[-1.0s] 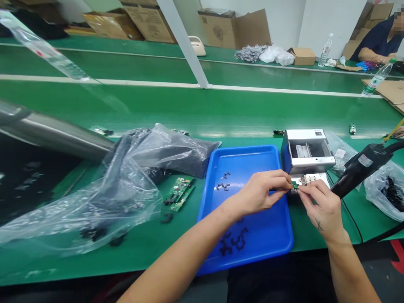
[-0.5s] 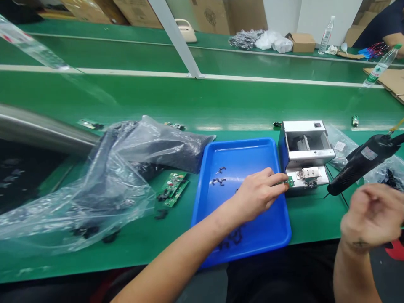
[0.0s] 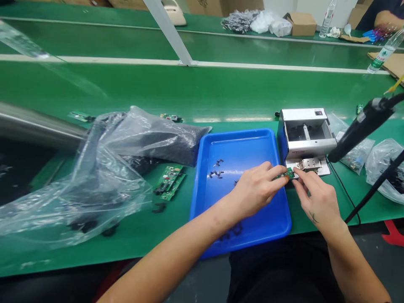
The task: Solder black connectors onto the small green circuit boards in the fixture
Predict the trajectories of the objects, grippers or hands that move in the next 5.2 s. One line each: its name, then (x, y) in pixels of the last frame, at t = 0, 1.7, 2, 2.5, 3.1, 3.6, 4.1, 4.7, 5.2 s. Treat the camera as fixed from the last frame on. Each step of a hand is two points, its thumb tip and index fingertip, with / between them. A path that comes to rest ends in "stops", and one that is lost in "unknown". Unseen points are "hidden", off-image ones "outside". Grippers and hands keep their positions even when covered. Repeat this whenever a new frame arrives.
black electric screwdriver: (360, 129) (384, 175) (366, 166) (364, 169) (359, 142) (349, 131) (349, 121) (382, 163) (376, 163)

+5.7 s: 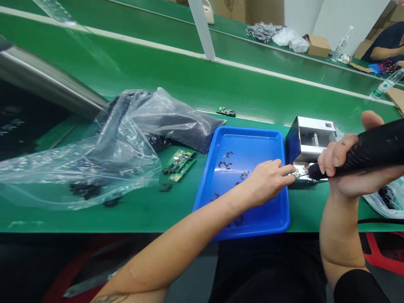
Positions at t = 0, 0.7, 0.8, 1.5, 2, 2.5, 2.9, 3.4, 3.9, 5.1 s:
black electric screwdriver: (366, 151) (363, 152) (364, 152) (360, 184) (352, 163) stops
small green circuit board: (293, 173) (293, 175) (293, 174) (273, 116) (276, 107) (286, 108) stops
small green circuit board: (226, 111) (226, 111) (226, 111) (226, 111) (226, 111) (253, 105) (287, 84) (272, 130) (275, 159) (267, 166)
small black connector: hidden hidden hidden hidden hidden hidden hidden (261, 183) (289, 167) (280, 167)
left hand: (285, 180)/(290, 181) (285, 181)/(290, 182) (284, 181)/(289, 182) (266, 131)/(267, 132) (262, 114)/(259, 107) (250, 115)/(246, 110) (251, 114)/(246, 111) (266, 148)/(254, 139) (279, 161)/(271, 162) (273, 167)/(270, 167)
right hand: outside/(368, 112) outside/(338, 138) outside/(336, 139) (386, 195)/(354, 161) (330, 199)/(336, 191) (246, 188)/(247, 181) (240, 193)/(244, 182) (262, 179)/(261, 182) (295, 165)/(291, 165) (282, 169)/(282, 169)

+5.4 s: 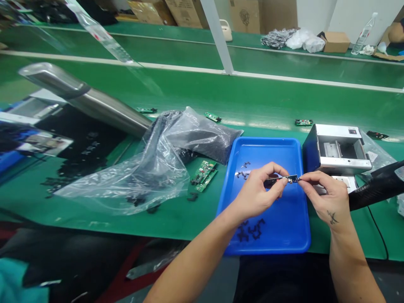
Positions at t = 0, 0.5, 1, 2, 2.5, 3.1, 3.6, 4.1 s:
black electric screwdriver: (379, 183) (379, 183) (379, 183) outside outside outside (398, 151) (401, 139)
small green circuit board: (284, 179) (295, 186) (313, 186) stops
small black connector: (298, 179) (306, 186) (318, 188) hidden hidden hidden hidden hidden
left hand: (289, 180)/(287, 181) (295, 187)/(300, 191) (306, 193)/(309, 198) (301, 189)/(312, 191) stops
right hand: (302, 182)/(299, 184) (312, 190)/(308, 191) (323, 194)/(318, 192) outside outside/(393, 173) unknown

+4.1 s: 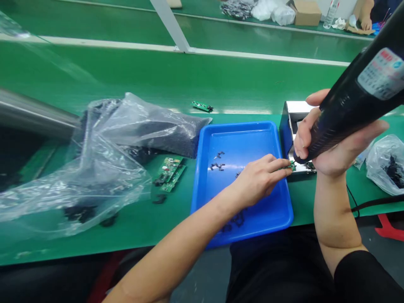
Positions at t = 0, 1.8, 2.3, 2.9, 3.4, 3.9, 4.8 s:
black electric screwdriver: (357, 97) (345, 153) hidden hidden (354, 181) (362, 146) (362, 146)
small green circuit board: (289, 166) (282, 169) (282, 169) (282, 170) (222, 106) (205, 99) (210, 97)
small green circuit board: (202, 107) (202, 107) (202, 107) (202, 107) (202, 107) (202, 107) (229, 111)
left hand: (278, 174)/(290, 173) (280, 173)/(291, 174) (279, 175)/(290, 175) (280, 175)/(291, 176) (228, 110)/(231, 110) (219, 103)/(220, 93) (242, 117)/(236, 110)

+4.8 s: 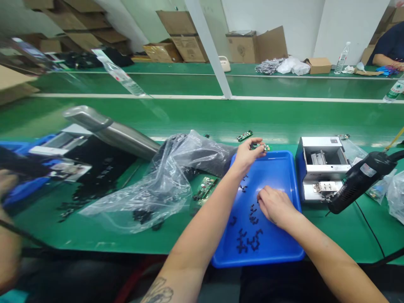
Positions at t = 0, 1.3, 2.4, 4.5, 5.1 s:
black electric screwdriver: (361, 179) (361, 179) (361, 179) (361, 179) (372, 218)
small green circuit board: (260, 147) (280, 194) (292, 194) (303, 191) (302, 191)
left hand: (265, 147)/(261, 141) (287, 196)/(290, 194) (297, 199)/(303, 203) (291, 198)/(303, 200) (292, 195)/(303, 197)
right hand: (254, 208)/(256, 197) (302, 198)/(301, 200) (312, 200)/(308, 200) (378, 208)/outside outside

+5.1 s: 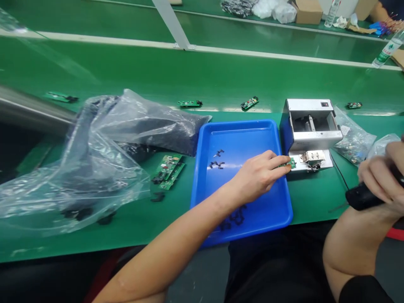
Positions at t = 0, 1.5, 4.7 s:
black electric screwdriver: (379, 189) (343, 126) (338, 143)
right hand: outside (290, 123)/(292, 76) unknown

